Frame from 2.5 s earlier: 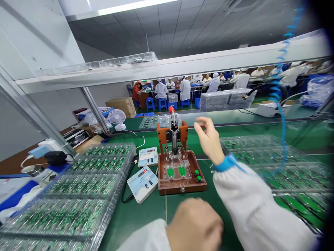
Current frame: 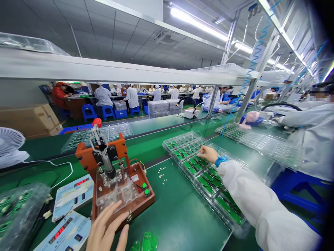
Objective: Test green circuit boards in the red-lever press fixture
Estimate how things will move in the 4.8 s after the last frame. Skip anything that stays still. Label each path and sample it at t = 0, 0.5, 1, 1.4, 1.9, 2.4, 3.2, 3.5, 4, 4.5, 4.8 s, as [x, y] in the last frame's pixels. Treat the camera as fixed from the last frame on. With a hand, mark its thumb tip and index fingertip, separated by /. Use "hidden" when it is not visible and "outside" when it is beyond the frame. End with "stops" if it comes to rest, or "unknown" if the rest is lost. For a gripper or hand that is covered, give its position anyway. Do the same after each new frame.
red-handled press lever: [97, 123] [97, 123] [97, 123] [97, 123] [97, 123] [97, 123] [97, 123] [97, 123] [98, 125] [82, 161] [87, 169]
green oval circuit board: hidden [142, 250] [143, 250] [134, 204] [123, 201] [122, 200] [121, 202] [114, 205] stops
green oval circuit board: hidden outside outside outside outside [111, 206] stops
right hand: [195, 150]/[199, 152] [170, 221]/[178, 242] outside/[148, 249] [141, 207]/[139, 202] [129, 201]/[126, 197] [130, 201]/[126, 199] [130, 201]/[125, 198] [142, 178]/[138, 172] [95, 102]/[97, 113] [92, 164]/[65, 148] [99, 177]/[71, 172]

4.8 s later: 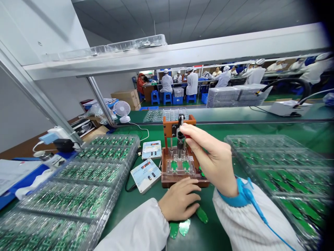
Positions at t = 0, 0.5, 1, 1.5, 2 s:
left hand: [199, 205]/[201, 201] [199, 200]/[198, 202] [157, 165]/[157, 154] [153, 178]/[156, 154] [149, 180]/[152, 154]
right hand: [190, 140]/[179, 129] [184, 152]/[182, 140] [186, 152]/[183, 140] stops

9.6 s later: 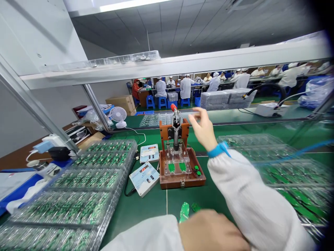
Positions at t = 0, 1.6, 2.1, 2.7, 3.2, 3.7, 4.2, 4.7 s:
green oval circuit board: [196, 208] [196, 208] [196, 208] [196, 208] [199, 212] [195, 177] [184, 167] [184, 167]
green oval circuit board: [179, 216] [179, 216] [179, 216] [179, 216] [172, 227] [169, 180] [172, 169] [172, 169]
right hand: [188, 117]/[190, 113] [245, 130]/[248, 130] [252, 144]/[255, 143] [233, 146]/[231, 160] [204, 224]/[195, 211] [194, 187]/[193, 180] [181, 172]/[181, 165] [181, 170]/[180, 166]

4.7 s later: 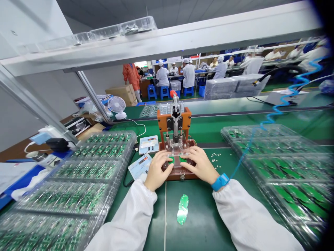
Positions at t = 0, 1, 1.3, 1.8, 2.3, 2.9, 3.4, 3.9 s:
red-handled press lever: [173, 94] [172, 84] [175, 120] [177, 134] [178, 133] [179, 131] [179, 128] hidden
left hand: [171, 163]/[172, 162] [196, 197]/[198, 188] [197, 197]/[199, 189] [197, 192]/[196, 191] [154, 163]/[153, 150] [151, 173]/[153, 149] [146, 176]/[149, 150] [145, 177]/[149, 150]
right hand: [180, 163]/[180, 158] [168, 70]/[164, 76] [178, 125]/[168, 112] [179, 146]/[173, 134] stops

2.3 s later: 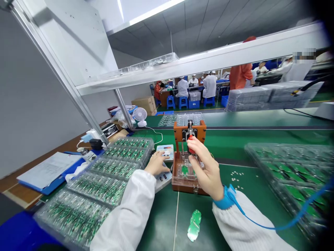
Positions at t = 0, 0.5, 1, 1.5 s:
left hand: [168, 170]/[169, 158] [164, 180]/[168, 157] [160, 182]/[165, 157] [159, 182]/[165, 158]

